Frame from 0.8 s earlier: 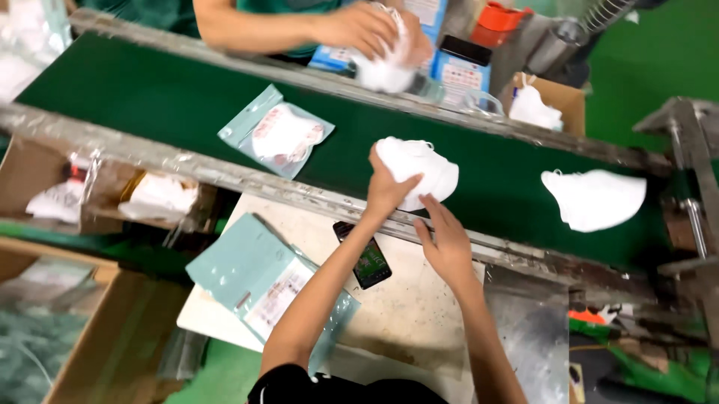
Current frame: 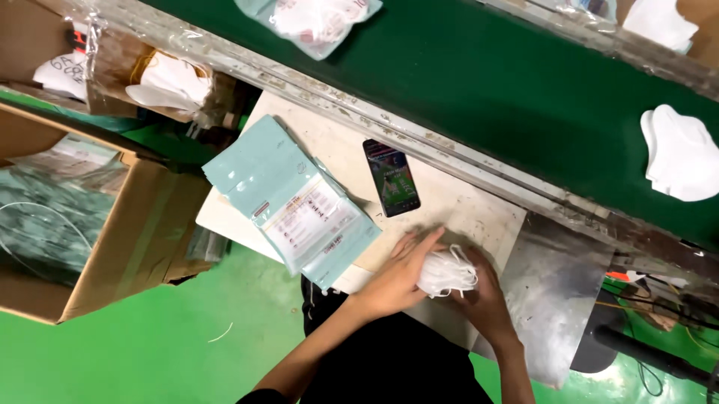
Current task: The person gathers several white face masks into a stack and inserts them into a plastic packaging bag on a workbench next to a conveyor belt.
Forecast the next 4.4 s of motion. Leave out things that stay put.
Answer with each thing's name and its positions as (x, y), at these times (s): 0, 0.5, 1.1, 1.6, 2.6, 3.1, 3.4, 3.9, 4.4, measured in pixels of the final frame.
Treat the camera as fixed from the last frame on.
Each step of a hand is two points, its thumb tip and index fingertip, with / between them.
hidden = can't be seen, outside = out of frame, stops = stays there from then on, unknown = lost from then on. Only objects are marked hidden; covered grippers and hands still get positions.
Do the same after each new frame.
stack of white face masks: (447, 272) (445, 279) (478, 255) (469, 261) (462, 314) (459, 339) (457, 372) (425, 369) hidden
light teal plastic packaging bag: (315, 224) (315, 224) (309, 218) (308, 226) (424, 220) (407, 322) (398, 342) (412, 381) outside
left hand: (436, 288)/(437, 223) (422, 285)/(425, 251) (346, 261)/(349, 233) (343, 254)/(342, 239) (400, 257)/(410, 246) (431, 325)/(437, 319) (419, 338)/(419, 337) (443, 388)/(443, 383) outside
right hand: (450, 289)/(468, 247) (441, 287)/(452, 261) (476, 262)/(481, 247) (469, 266)/(475, 247) unknown

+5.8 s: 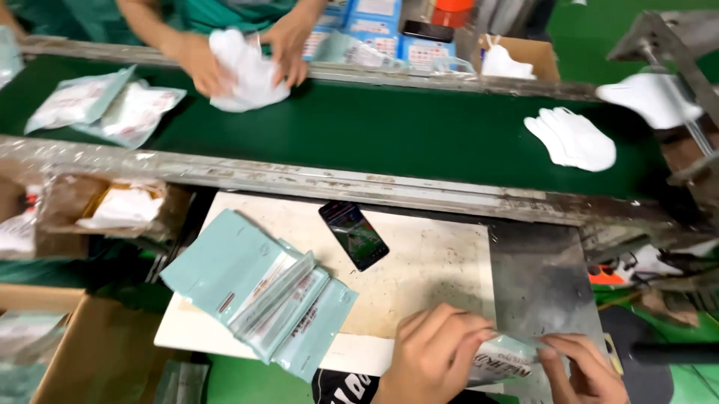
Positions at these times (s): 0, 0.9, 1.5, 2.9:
light teal plastic packaging bag: (502, 359) (431, 124) stops
bunch of white face masks: (573, 139) (573, 139) (573, 139) (411, 210)
left hand: (484, 334)/(484, 329) (493, 307)/(484, 276) (490, 307)/(481, 276) (401, 284)/(375, 242)
right hand: (542, 349)/(546, 339) (484, 165)/(507, 125) (479, 170)/(512, 128) (425, 239)/(427, 196)

